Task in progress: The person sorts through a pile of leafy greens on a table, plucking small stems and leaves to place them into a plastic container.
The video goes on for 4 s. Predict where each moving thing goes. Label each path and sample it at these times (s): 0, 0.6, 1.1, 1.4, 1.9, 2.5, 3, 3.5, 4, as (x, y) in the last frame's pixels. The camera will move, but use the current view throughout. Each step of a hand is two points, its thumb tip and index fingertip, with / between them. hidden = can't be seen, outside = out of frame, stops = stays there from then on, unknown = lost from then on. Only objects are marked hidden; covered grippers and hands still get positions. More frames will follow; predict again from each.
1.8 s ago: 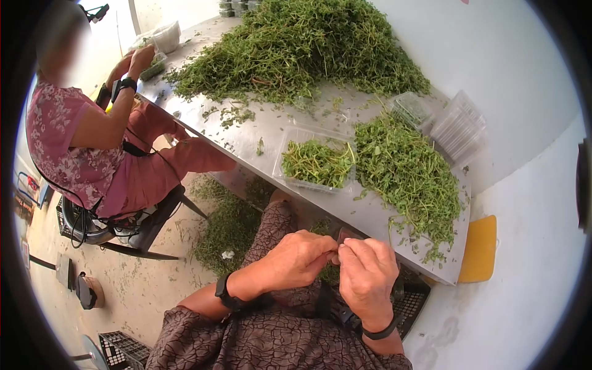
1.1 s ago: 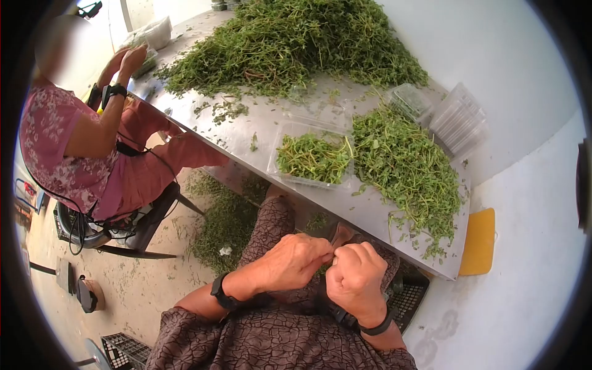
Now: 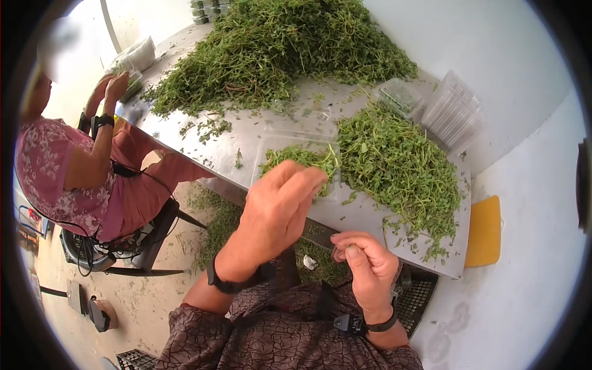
sprig with a long pale stem: (333, 155) (333, 155) (332, 158) (338, 163) (339, 165) (323, 245) (350, 255) (339, 258) (333, 276)
left hand: (307, 192)/(320, 177) (302, 203)/(312, 178) (313, 208)/(314, 186) (314, 208)/(314, 188) (312, 205)/(308, 192) (317, 252)/(323, 241) (322, 280)/(330, 274) (326, 241)/(340, 248) (323, 247)/(334, 253)
right hand: (348, 247)/(338, 243) (363, 207)/(363, 199) (338, 169)/(345, 167) (340, 165)/(343, 169) (359, 151)/(356, 150) (334, 248)/(332, 243) (360, 242)/(358, 234) (350, 251)/(345, 246) (341, 264)/(339, 261)

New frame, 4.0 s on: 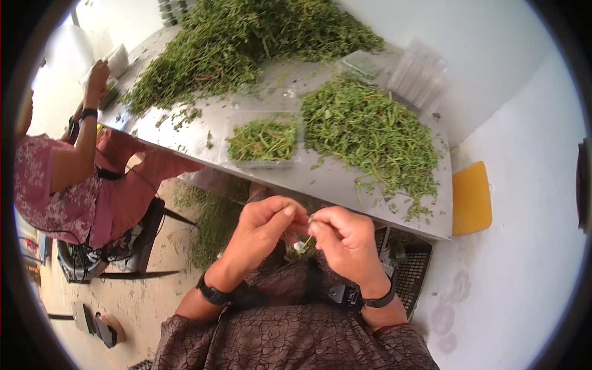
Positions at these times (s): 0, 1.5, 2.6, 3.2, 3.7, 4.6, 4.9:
leafy green sprig: hidden (353, 114) (439, 82) (340, 188) (321, 209) (312, 206) (292, 191)
left hand: (293, 209)/(306, 216) (318, 213)/(314, 216) (332, 176)/(340, 194) (300, 178)/(309, 166) (294, 215)/(302, 195) (278, 192)/(295, 199) (284, 184)/(306, 184)
right hand: (313, 225)/(311, 223) (367, 119)/(367, 117) (432, 96)/(424, 90) (349, 188)/(340, 186) (321, 214)/(320, 211) (317, 203)/(311, 192) (296, 188)/(290, 172)

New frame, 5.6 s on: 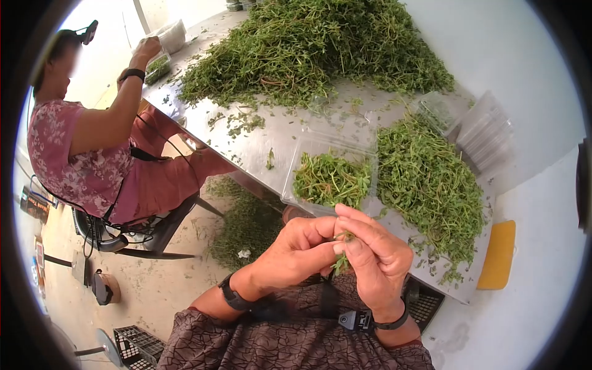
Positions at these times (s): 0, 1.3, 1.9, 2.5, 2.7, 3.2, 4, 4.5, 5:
thin green sprig: hidden hidden hidden (411, 171) (432, 165) (421, 187) (361, 168) hidden hidden
left hand: (347, 242)/(357, 241) (322, 208)/(318, 187) (340, 254)/(334, 238) (340, 266)/(342, 256) (342, 267)/(344, 260) (338, 254)/(338, 249) (316, 235)/(315, 223) (314, 228)/(322, 208) (306, 232)/(319, 218)
right hand: (347, 238)/(342, 217) (380, 229)/(374, 216) (412, 193)/(420, 183) (412, 174)/(419, 181) (437, 166)/(436, 173) (431, 187)/(422, 190) (373, 174)/(374, 157) (368, 181)/(369, 164) (403, 211)/(403, 190)

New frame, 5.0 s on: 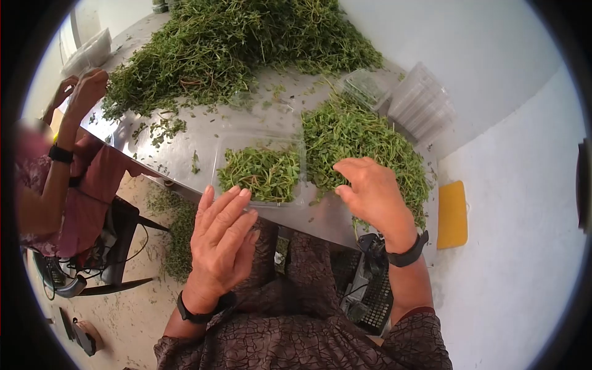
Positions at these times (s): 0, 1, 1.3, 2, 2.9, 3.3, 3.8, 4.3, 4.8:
left hand: (244, 232)/(253, 215) (244, 229)/(249, 219) (245, 229)/(250, 219) (227, 219)/(229, 209) (213, 195)/(213, 168) (234, 194)/(228, 167) (242, 200)/(232, 165) (252, 201)/(239, 173) (222, 198)/(233, 186)
right hand: (341, 192)/(337, 170) (332, 173)/(342, 164) (329, 183)/(339, 174) (342, 143)/(339, 138) (262, 173)/(248, 148) (255, 175)/(242, 158) (324, 154)/(315, 131) (366, 174)/(366, 156) (369, 163)/(370, 160)

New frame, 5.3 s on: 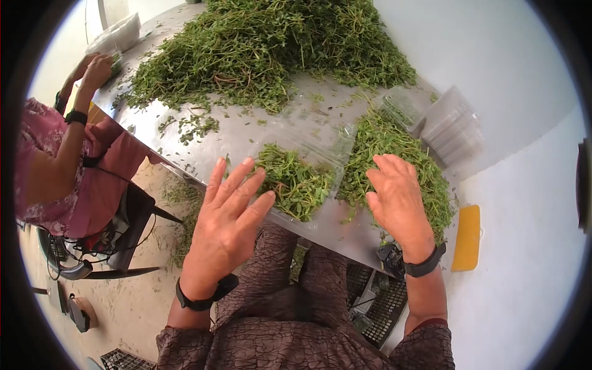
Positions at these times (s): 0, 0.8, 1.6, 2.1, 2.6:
long branching leafy sprig: hidden (417, 169) (438, 177) (466, 177) (493, 163)
left hand: (247, 211)/(268, 197) (254, 214)/(269, 200) (362, 202)/(362, 189) (370, 202)/(380, 196) (366, 208)/(372, 202)
right hand: (374, 194)/(373, 178) (421, 163)/(415, 163) (442, 176)/(435, 172) (472, 178)/(468, 172) (497, 165)/(494, 157)

